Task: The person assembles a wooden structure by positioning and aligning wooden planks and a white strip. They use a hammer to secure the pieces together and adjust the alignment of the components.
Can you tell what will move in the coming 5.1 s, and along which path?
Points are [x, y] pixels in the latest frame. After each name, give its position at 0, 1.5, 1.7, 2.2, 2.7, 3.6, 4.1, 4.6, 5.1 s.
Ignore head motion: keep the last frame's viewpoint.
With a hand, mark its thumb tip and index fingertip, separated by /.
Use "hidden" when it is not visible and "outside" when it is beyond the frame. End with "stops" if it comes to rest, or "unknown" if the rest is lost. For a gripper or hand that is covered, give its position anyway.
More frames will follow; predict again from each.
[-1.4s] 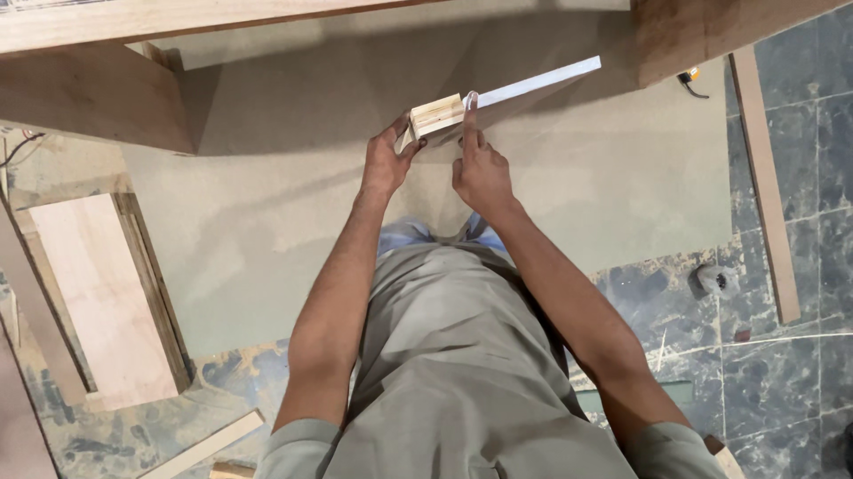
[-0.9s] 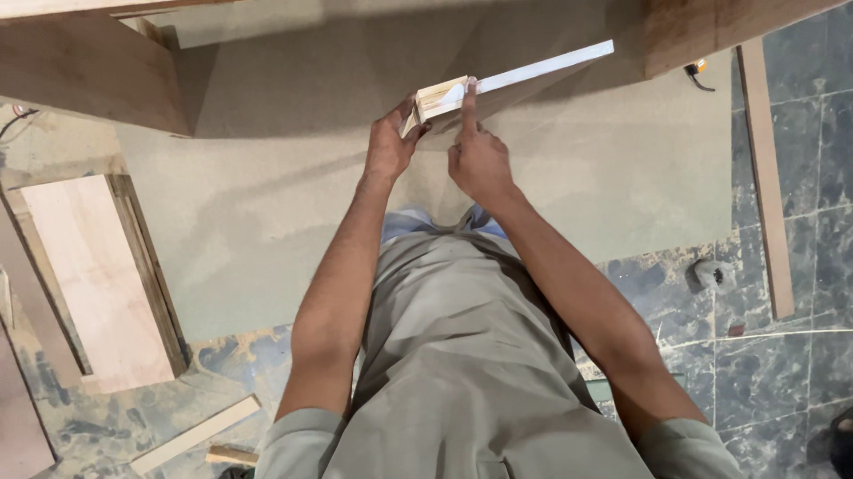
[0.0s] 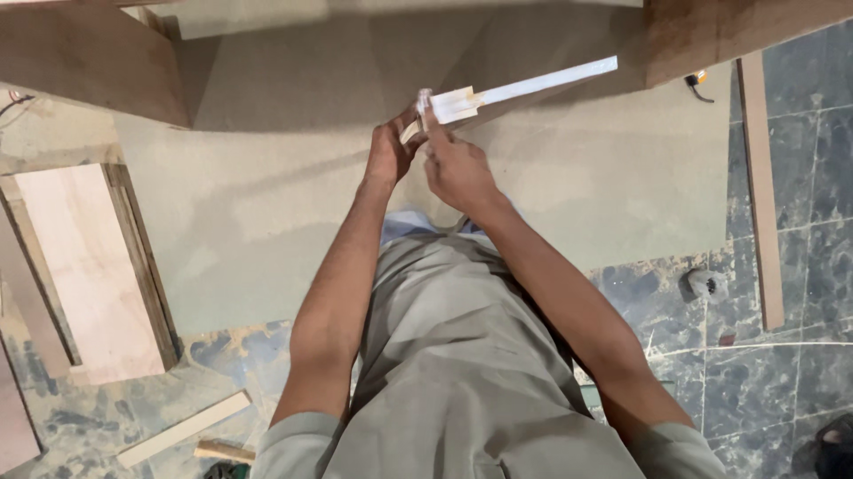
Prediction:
plywood panel with a thick side and white glued edge: [512, 92] [507, 97] [504, 95] [500, 98] [491, 110] [479, 124] [510, 105] stops
left hand: [426, 132]/[421, 101] [426, 138]/[416, 104] [426, 136]/[414, 102] [427, 135]/[414, 103] [418, 146]/[412, 110] [426, 151]/[420, 120] [434, 142]/[431, 109] stops
right hand: [429, 157]/[429, 95] [484, 154]/[493, 95] [487, 161]/[494, 106] [506, 142]/[514, 80] outside [550, 54]/[543, 19] [477, 159]/[486, 101] [474, 154]/[475, 95] [477, 156]/[481, 100]

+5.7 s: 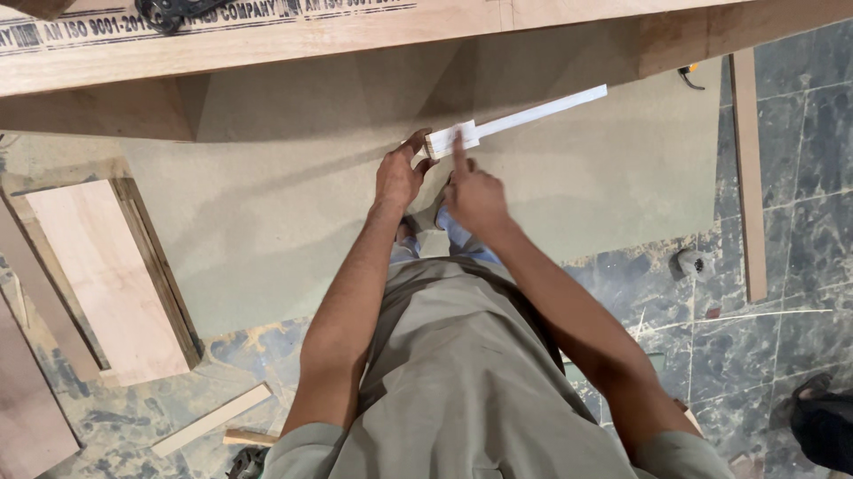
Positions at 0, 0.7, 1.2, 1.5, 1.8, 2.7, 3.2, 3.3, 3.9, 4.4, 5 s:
plywood panel with a thick side and white glued edge: [507, 122] [503, 124] [510, 119] [510, 119] [507, 119] [506, 121] [506, 125] [507, 126] [504, 122] [508, 119] [517, 104]
left hand: [431, 159]/[427, 128] [422, 153]/[429, 130] [436, 160]/[430, 127] [437, 158]/[432, 125] [436, 154]/[432, 127] [434, 162]/[428, 129] [434, 166]/[429, 132] [433, 167]/[428, 133] [434, 164]/[430, 129] [448, 154]/[437, 122] [458, 144]/[447, 116]
right hand: [451, 185]/[467, 126] [451, 200]/[437, 154] [469, 188]/[470, 146] [476, 191]/[493, 139] [463, 180]/[472, 135] [534, 153]/[565, 115] [600, 139]/[643, 109] [613, 144]/[661, 104] [582, 139]/[592, 97] [652, 141]/[641, 102] [584, 172]/[615, 108]

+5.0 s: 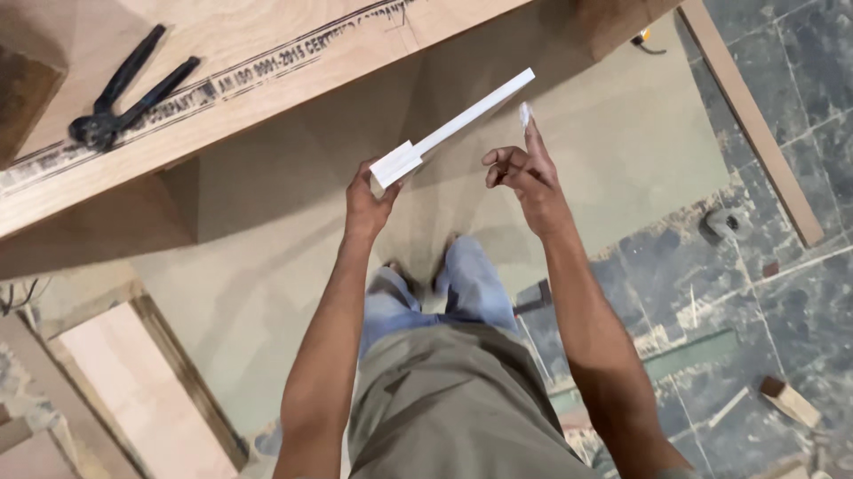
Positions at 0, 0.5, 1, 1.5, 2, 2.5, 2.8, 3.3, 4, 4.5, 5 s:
plywood panel with a thick side and white glued edge: [445, 130] [469, 116] [479, 49] [478, 36] [466, 32] [458, 33] [467, 30] [463, 32] [467, 35] [467, 25] [466, 22]
left hand: [401, 181]/[383, 158] [429, 126]/[395, 86] [446, 5]/outside outside outside outside outside outside outside outside outside
right hand: [511, 178]/[525, 110] [553, 61]/[589, 6] outside outside outside outside outside outside outside outside outside

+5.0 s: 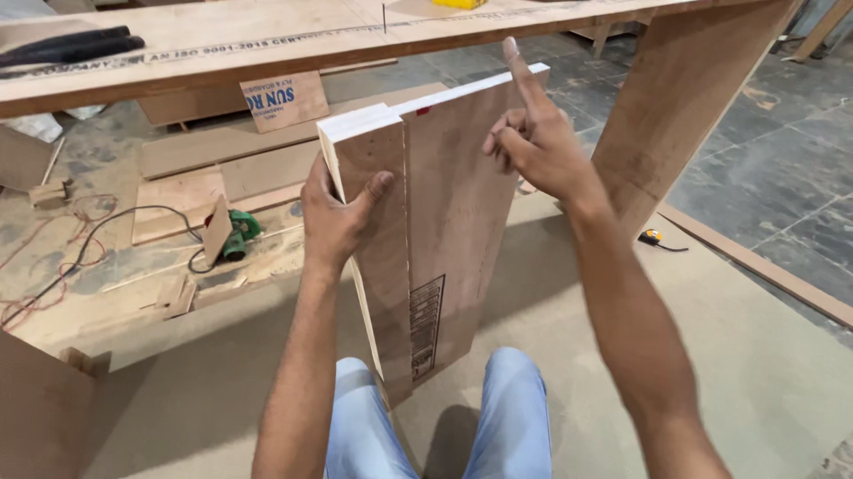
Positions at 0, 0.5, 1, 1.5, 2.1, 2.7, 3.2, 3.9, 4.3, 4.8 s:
plywood panel with a thick side and white glued edge: [429, 226] [427, 222] [428, 217] [425, 229] [440, 280] [440, 411] [410, 411] [333, 459] outside [375, 472]
yellow glue tub: [458, 4] [458, 4] [458, 4] [458, 4] [458, 4] [458, 4] hidden hidden outside hidden
left hand: [392, 178]/[363, 147] [387, 177]/[358, 148] [395, 173]/[365, 145] [390, 185]/[356, 147] [377, 325]/[352, 283] outside/[326, 444] outside/[297, 457] [263, 445]/[223, 410] outside outside
right hand: [506, 136]/[512, 47] [529, 133]/[543, 52] [524, 103]/[537, 32] [474, 173]/[466, 110] [640, 78]/[685, 30] [573, 46]/[634, 22] [457, 71]/outside outside outside outside/[547, 440]

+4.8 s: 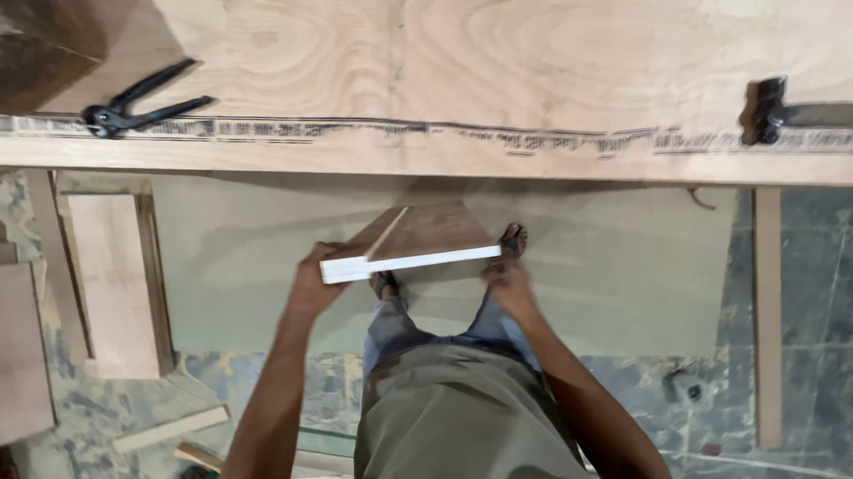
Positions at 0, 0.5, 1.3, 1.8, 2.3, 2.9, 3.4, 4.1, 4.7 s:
plywood panel with a thick side and white glued edge: [416, 245] [421, 251] [419, 271] [423, 270] [409, 261] [400, 241] [400, 230] [402, 202] [408, 187]
left hand: [358, 273]/[350, 253] [398, 337]/[387, 290] [282, 143]/[299, 143] [290, 132]/[307, 138] [287, 138]/[307, 145] stops
right hand: [491, 272]/[499, 250] [397, 301]/[419, 280] [401, 331]/[431, 297] [423, 313]/[431, 292] [393, 323]/[419, 283] [387, 305]/[413, 266] [385, 291]/[411, 255] [383, 233]/[411, 193] [385, 208]/[398, 189]

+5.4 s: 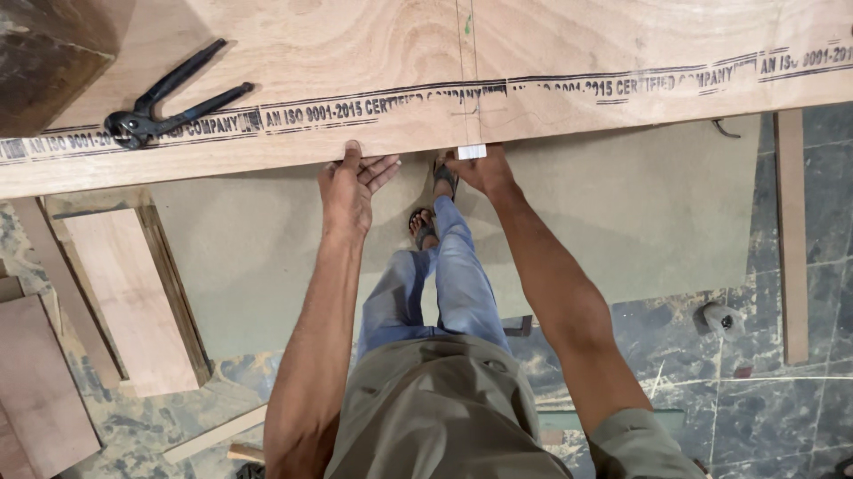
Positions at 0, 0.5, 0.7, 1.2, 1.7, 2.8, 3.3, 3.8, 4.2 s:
plywood panel with a thick side and white glued edge: [469, 152] [470, 148] [470, 149] hidden hidden hidden hidden outside outside
left hand: [351, 142]/[370, 146] [351, 141]/[368, 146] [351, 142]/[369, 146] [354, 143]/[369, 147] [354, 141]/[371, 146] [390, 149]/[399, 173] outside outside [445, 2]/[435, 11]
right hand: [448, 167]/[457, 138] [444, 154]/[453, 128] [444, 155]/[453, 128] [441, 151]/[451, 123] [441, 151]/[451, 121] [447, 151]/[455, 120] [513, 123]/[503, 110] outside outside

